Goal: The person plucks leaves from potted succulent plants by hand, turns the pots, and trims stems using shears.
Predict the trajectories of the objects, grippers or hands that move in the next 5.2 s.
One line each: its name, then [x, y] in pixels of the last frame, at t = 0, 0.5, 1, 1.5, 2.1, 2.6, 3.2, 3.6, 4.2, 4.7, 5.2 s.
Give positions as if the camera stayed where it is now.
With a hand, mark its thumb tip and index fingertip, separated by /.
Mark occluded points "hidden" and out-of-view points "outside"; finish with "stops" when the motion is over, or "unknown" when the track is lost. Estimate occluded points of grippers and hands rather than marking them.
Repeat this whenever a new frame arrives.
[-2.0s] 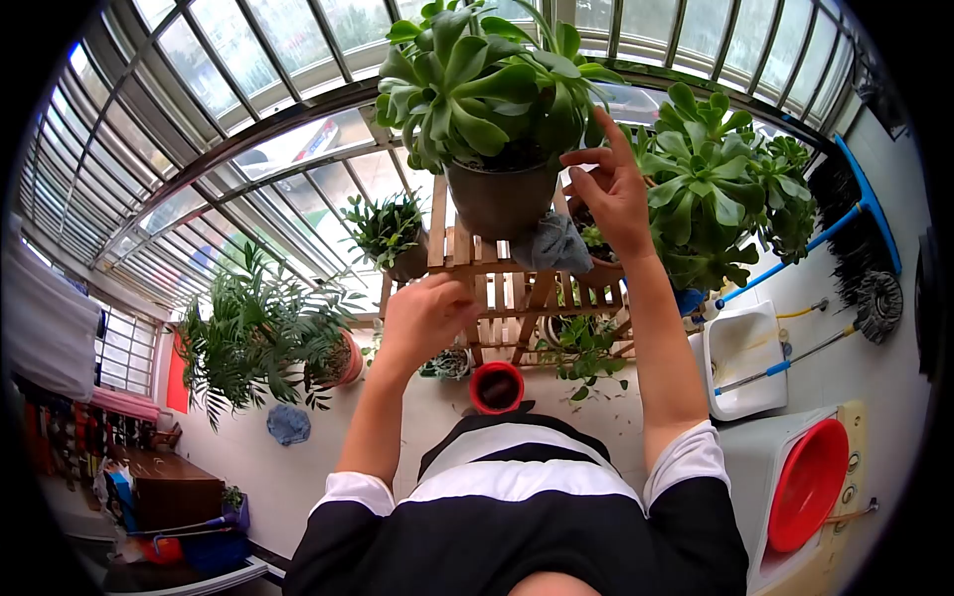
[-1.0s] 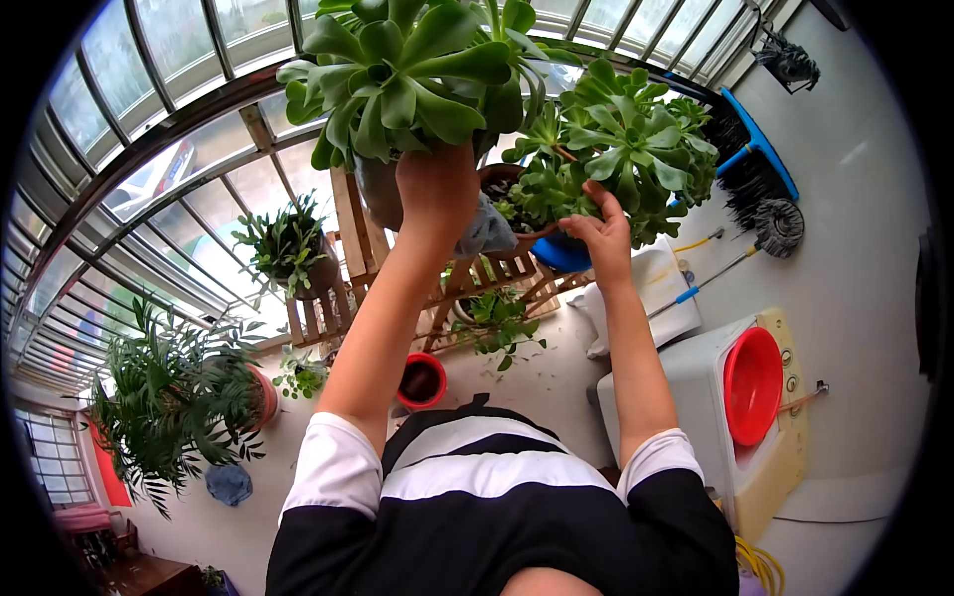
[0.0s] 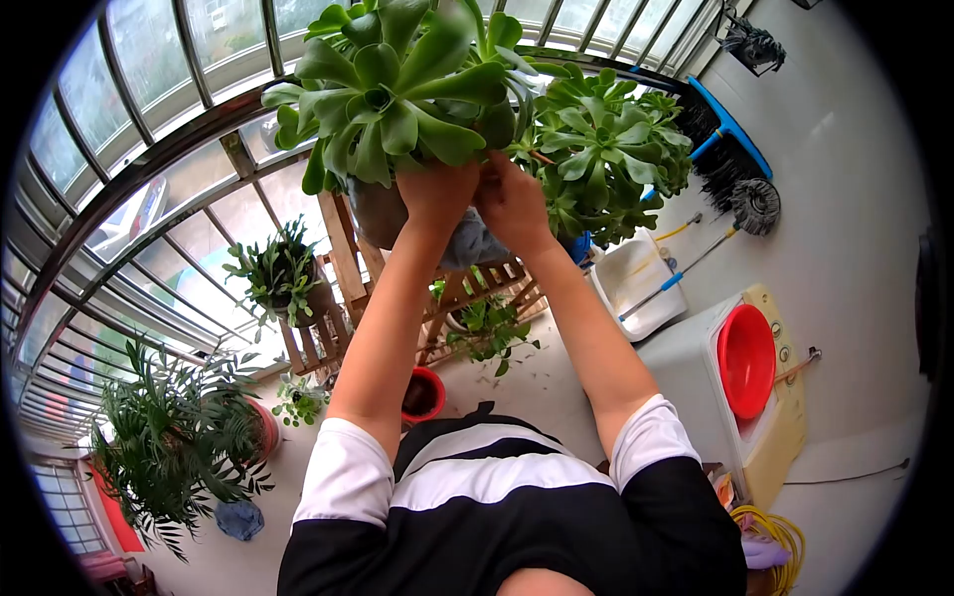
left hand: [473, 130]/[458, 117] [471, 141]/[461, 128] [475, 113]/[449, 97] [453, 101]/[448, 92] [456, 94]/[459, 93] [475, 132]/[469, 131] [469, 357]/[465, 358] [410, 487]/[394, 473] [490, 435]/[482, 412] [554, 350]/[551, 349] [495, 389]/[494, 382]
right hand: [479, 186]/[477, 149] [476, 191]/[475, 155] [464, 191]/[471, 149] [456, 217]/[468, 165] [451, 222]/[464, 160] [444, 226]/[459, 172] [528, 297]/[519, 283] [614, 274]/[608, 264] [668, 207]/[668, 196] [661, 297]/[656, 286] [661, 333]/[654, 322]

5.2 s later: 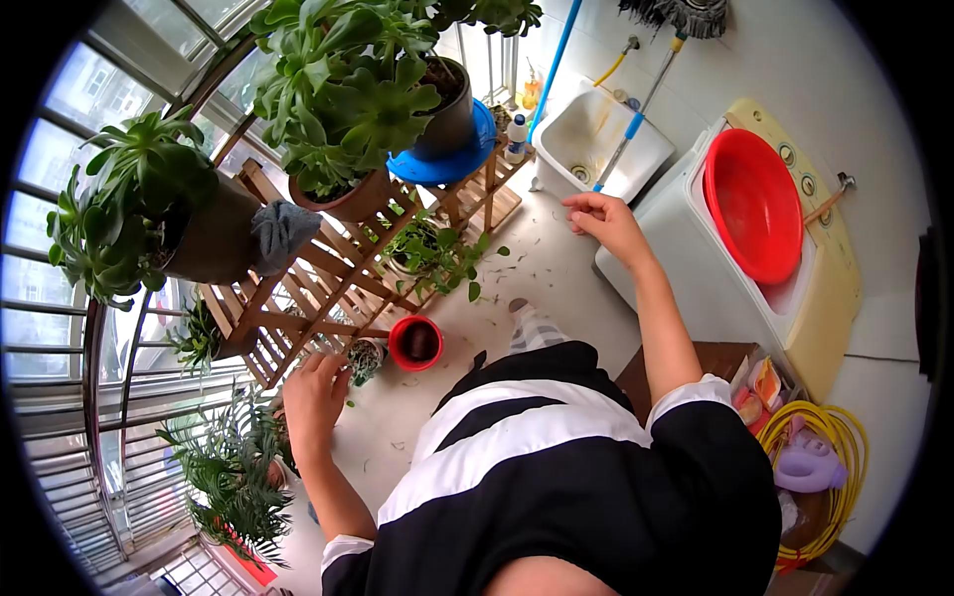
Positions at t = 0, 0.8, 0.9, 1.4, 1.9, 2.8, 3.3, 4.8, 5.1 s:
left hand: [346, 371]/[340, 366] outside outside outside outside outside outside outside outside
right hand: [572, 217]/[561, 204] outside outside outside outside outside outside outside outside

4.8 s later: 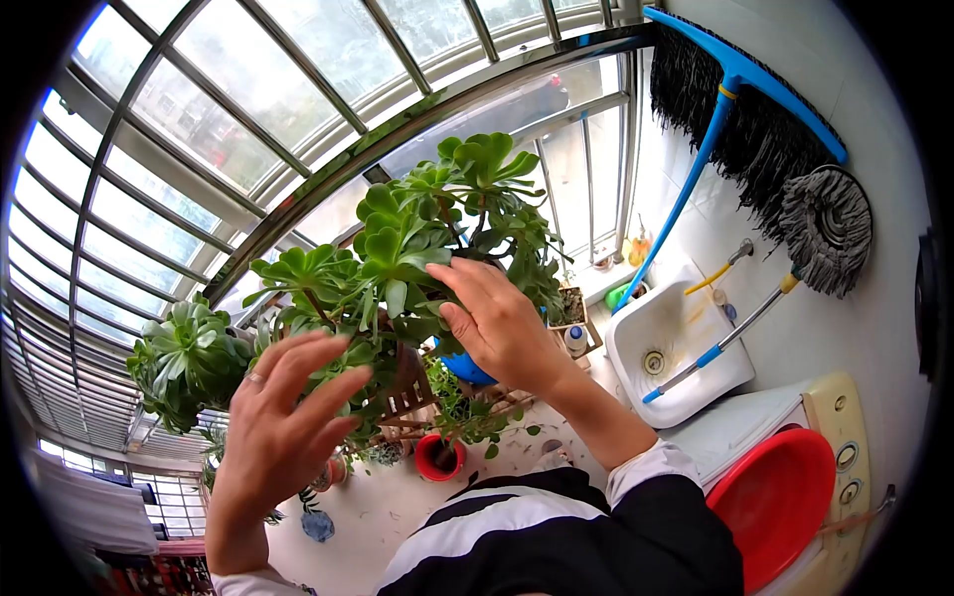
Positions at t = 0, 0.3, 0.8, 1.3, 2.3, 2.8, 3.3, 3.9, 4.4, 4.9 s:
thin withered succulent leaf: hidden hidden [535, 201] [557, 157] hidden hidden hidden hidden hidden hidden
wilted yellow-green succulent leaf: hidden hidden hidden hidden [527, 208] [603, 280] hidden hidden hidden hidden
left hand: [350, 424]/[360, 374] [511, 317]/[524, 227] [478, 346]/[506, 302] [472, 349]/[503, 307] [462, 353]/[498, 309] [447, 318]/[464, 295] [438, 309]/[452, 292] [449, 281]/[463, 263] [455, 278]/[471, 260] [454, 284]/[469, 268]
right hand: [447, 309]/[440, 266] [502, 295]/[487, 269] [544, 199]/[534, 201] [565, 167]/[551, 164] [528, 207]/[525, 205] [604, 287]/[599, 288] [548, 356]/[550, 348] [542, 274]/[555, 244] [552, 282]/[538, 282] [550, 278]/[546, 275]

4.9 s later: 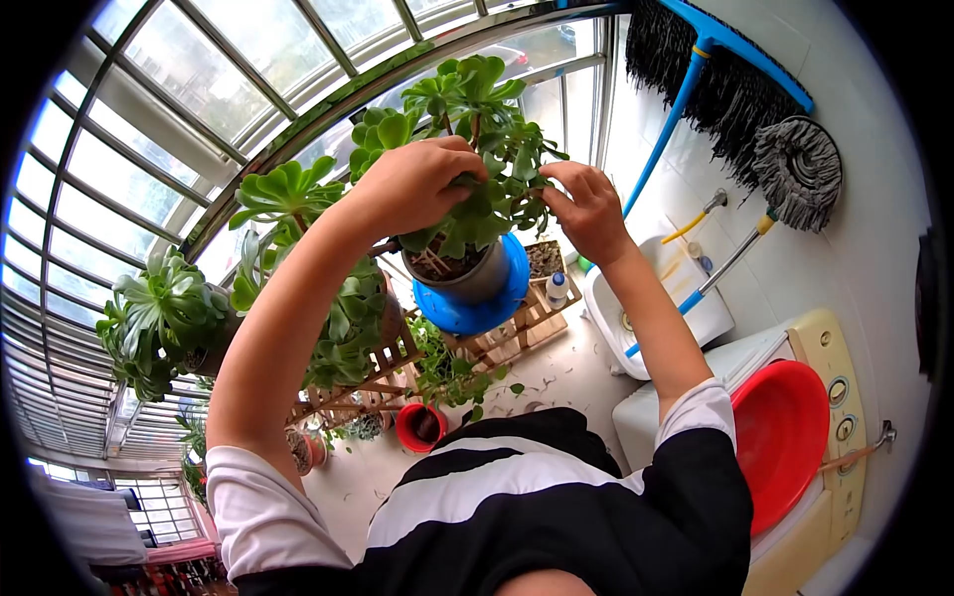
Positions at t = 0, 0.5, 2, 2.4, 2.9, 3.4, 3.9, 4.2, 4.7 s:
left hand: [458, 193]/[473, 178] [459, 195]/[474, 179] [360, 324]/[363, 302] [407, 336]/[414, 314] [427, 229]/[395, 213] [415, 228]/[382, 215] [449, 231]/[425, 220] [479, 253]/[463, 241] [480, 246]/[468, 234]
right hand: [547, 196]/[545, 191] [548, 194]/[543, 189] [468, 232]/[442, 187] [475, 210]/[463, 166] [483, 194]/[472, 153] [497, 182]/[487, 139] [500, 191]/[496, 150] [505, 189]/[499, 148] [503, 197]/[497, 153]

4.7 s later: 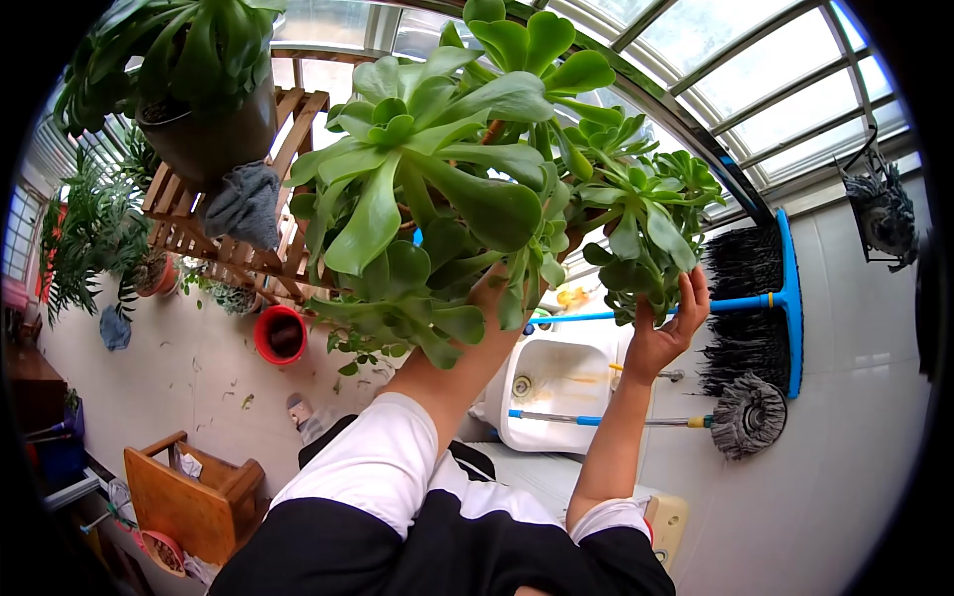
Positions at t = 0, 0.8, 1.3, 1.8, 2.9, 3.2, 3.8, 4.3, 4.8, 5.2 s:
left hand: [530, 270]/[525, 247] [580, 193]/[570, 167] [575, 183]/[565, 159] [570, 184]/[563, 161] [557, 177]/[565, 169] [529, 249]/[529, 254] [391, 377]/[382, 370] [505, 339]/[527, 329] [386, 251]/[425, 243] [368, 212]/[421, 200]
right hand: [637, 290]/[680, 272] [635, 287]/[679, 269] [633, 286]/[679, 267] [632, 284]/[677, 264] [625, 284]/[671, 263] [627, 281]/[674, 261] [613, 300]/[655, 280] [609, 305]/[650, 285] [599, 303]/[645, 283] [482, 312]/[489, 291]

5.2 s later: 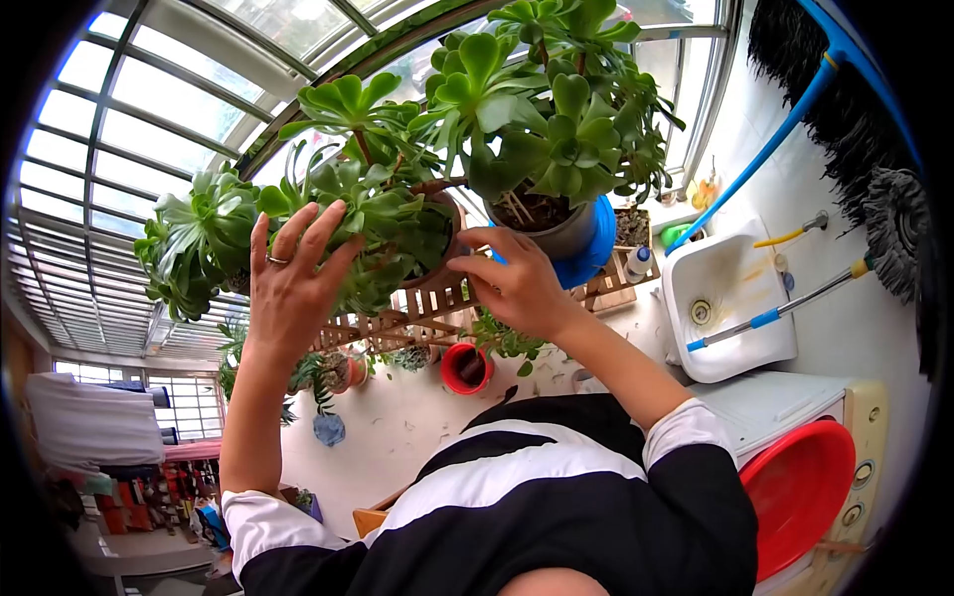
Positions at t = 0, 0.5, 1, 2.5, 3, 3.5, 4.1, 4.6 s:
left hand: [332, 266]/[350, 240] [326, 270]/[350, 231] [330, 274]/[352, 237] [341, 282]/[364, 243] [345, 279]/[364, 239] [347, 272]/[368, 239] [374, 267]/[392, 256] [363, 243]/[383, 232]
right hand: [481, 274]/[457, 257] [443, 199]/[429, 190] [407, 162]/[414, 162] [396, 255]/[402, 234] [386, 255]/[391, 234] [387, 273]/[388, 246] [380, 262]/[385, 241] [438, 227]/[439, 215]

